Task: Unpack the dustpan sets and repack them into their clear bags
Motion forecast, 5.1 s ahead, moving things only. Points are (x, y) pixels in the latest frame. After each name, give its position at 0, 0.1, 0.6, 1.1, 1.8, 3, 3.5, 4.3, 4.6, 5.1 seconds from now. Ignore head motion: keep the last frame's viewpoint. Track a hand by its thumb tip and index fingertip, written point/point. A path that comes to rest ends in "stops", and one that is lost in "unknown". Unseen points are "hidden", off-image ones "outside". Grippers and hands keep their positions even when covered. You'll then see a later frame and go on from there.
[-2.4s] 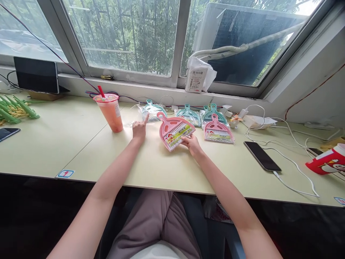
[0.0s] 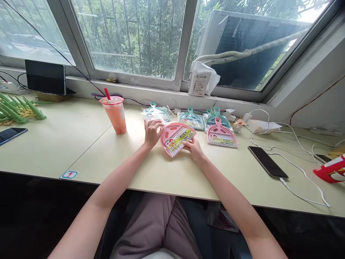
pink dustpan and brush set: (177, 137) (178, 135) (179, 132) (179, 131) (184, 129) (183, 130) (182, 131) (177, 131) (178, 132) (179, 134)
clear plastic bag: (161, 117) (165, 112) (162, 114) (176, 119) (183, 129) (182, 131) (182, 132) (177, 132) stops
left hand: (162, 127)/(165, 127) (165, 128)/(166, 126) (160, 121)/(162, 120) (172, 133)/(175, 130) (183, 143)/(185, 137) (181, 140)/(181, 133) (179, 141)/(179, 132) (170, 141)/(173, 138) (172, 142)/(172, 141) (172, 143)/(175, 138)
right hand: (182, 142)/(184, 137) (184, 140)/(186, 136) (185, 139)/(187, 135) (185, 139)/(187, 136) (189, 137)/(191, 134) (188, 139)/(190, 134) (187, 139)/(187, 136) (194, 134)/(189, 133) (193, 134)/(189, 134) (192, 138)/(192, 130)

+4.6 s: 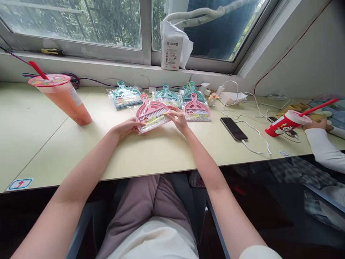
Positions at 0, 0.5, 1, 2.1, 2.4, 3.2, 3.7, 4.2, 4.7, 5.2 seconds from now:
pink dustpan and brush set: (151, 115) (153, 117) (158, 111) (155, 110) (156, 109) (165, 97) stops
clear plastic bag: (151, 117) (153, 118) (158, 111) (156, 111) (156, 110) (165, 98) stops
left hand: (146, 127)/(147, 126) (147, 128)/(150, 122) (150, 121)/(144, 107) (147, 116)/(141, 112) (149, 118)/(146, 117) (158, 102)/(156, 102) (158, 104)/(153, 96) (161, 99)/(157, 91) (163, 107)/(165, 109) (162, 106)/(164, 106)
right hand: (167, 115)/(164, 116) (167, 120)/(167, 111) (170, 118)/(170, 113) (165, 117)/(168, 108) (168, 117)/(170, 108) (162, 121)/(155, 122) (160, 123)/(153, 124) (161, 123)/(153, 124) (165, 123)/(159, 124) (168, 112)/(166, 108)

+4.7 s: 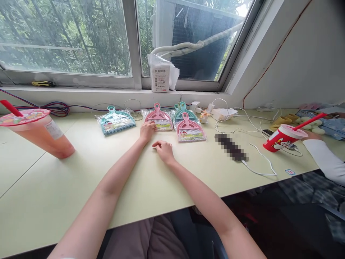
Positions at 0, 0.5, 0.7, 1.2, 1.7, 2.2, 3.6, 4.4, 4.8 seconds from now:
left hand: (155, 128)/(158, 130) (154, 127)/(156, 127) (151, 126)/(146, 118) (149, 126)/(146, 122) (149, 127)/(147, 123) (148, 125)/(146, 122) (151, 123)/(147, 122) (148, 122)/(146, 121) (148, 122)/(147, 121)
right hand: (158, 146)/(151, 148) (161, 133)/(159, 128) (161, 133)/(158, 128) (163, 132)/(158, 128) (166, 130)/(166, 128) (165, 130)/(165, 128) (156, 127)/(153, 125) (164, 127)/(162, 125) (167, 126)/(166, 124)

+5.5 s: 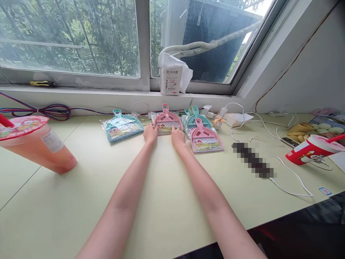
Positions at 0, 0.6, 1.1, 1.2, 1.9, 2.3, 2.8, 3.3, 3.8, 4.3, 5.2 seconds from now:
left hand: (157, 127)/(155, 125) (161, 128)/(157, 126) (159, 128)/(156, 126) (159, 128)/(156, 126) (158, 128)/(156, 126) (159, 128)/(157, 127) (158, 129)/(156, 127) (159, 129)/(156, 127) (157, 128)/(155, 126) (154, 124)/(150, 122) (107, 139)/(107, 137)
right hand: (177, 133)/(174, 125) (175, 132)/(174, 125) (173, 132)/(168, 125) (170, 133)/(164, 125) (179, 134)/(178, 124) (178, 134)/(177, 127) (166, 136)/(163, 131) (165, 136)/(161, 129) (165, 137)/(156, 127) (164, 137)/(157, 127) (164, 155)/(157, 148)

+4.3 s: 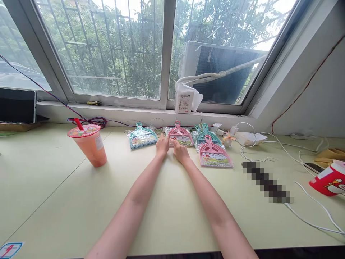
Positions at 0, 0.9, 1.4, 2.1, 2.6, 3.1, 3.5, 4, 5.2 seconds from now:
teal dustpan: (142, 135) (142, 135) (148, 145) (148, 150) (149, 146) (144, 143) (144, 142) hidden (156, 157)
small teal brush: (142, 137) (142, 137) (149, 146) (149, 152) (150, 147) (144, 145) (145, 145) hidden (158, 159)
clear plastic bag: (141, 137) (141, 137) (148, 146) (147, 152) (149, 146) (144, 144) (144, 144) (157, 152) (137, 145)
colorful paper label: (143, 140) (143, 140) (151, 154) (149, 164) (152, 165) (154, 169) (178, 178) (174, 183) (174, 183)
left hand: (168, 136)/(164, 134) (130, 145)/(131, 143) (140, 158)/(139, 152) (139, 153)/(143, 150) (133, 149)/(138, 144) (126, 147)/(129, 142) (126, 148)/(130, 142) unknown
right hand: (176, 148)/(170, 139) (174, 164)/(169, 157) (173, 166)/(166, 154) (169, 167)/(163, 167) (167, 162)/(166, 162) (164, 170)/(161, 162) (181, 158)/(180, 153) (170, 156)/(171, 159) (168, 158)/(170, 157)

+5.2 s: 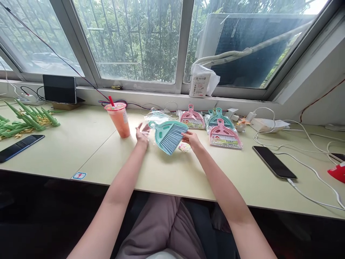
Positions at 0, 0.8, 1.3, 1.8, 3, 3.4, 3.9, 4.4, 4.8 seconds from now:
teal dustpan: (168, 135) (180, 123) (181, 127) (180, 130) (171, 127) (178, 128) (162, 124) (163, 132) (163, 138)
small teal brush: (170, 136) (181, 126) (182, 129) (181, 132) (170, 133) (176, 137) (182, 132) (188, 150) (191, 145)
clear plastic bag: (153, 122) (130, 122) (130, 122) (135, 123) stops
left hand: (136, 126)/(142, 122) (154, 123)/(163, 127) (149, 126)/(146, 120) (146, 131)/(149, 127) (165, 133)/(165, 131) (172, 139)/(173, 133) (151, 122)/(154, 120) unknown
right hand: (179, 133)/(181, 133) (191, 130)/(194, 131) (190, 133)/(193, 132) (190, 133)/(193, 132) (174, 132)/(173, 126) (176, 134)/(177, 133) (181, 127)/(183, 130) (188, 140)/(191, 144) (194, 139)/(192, 139)

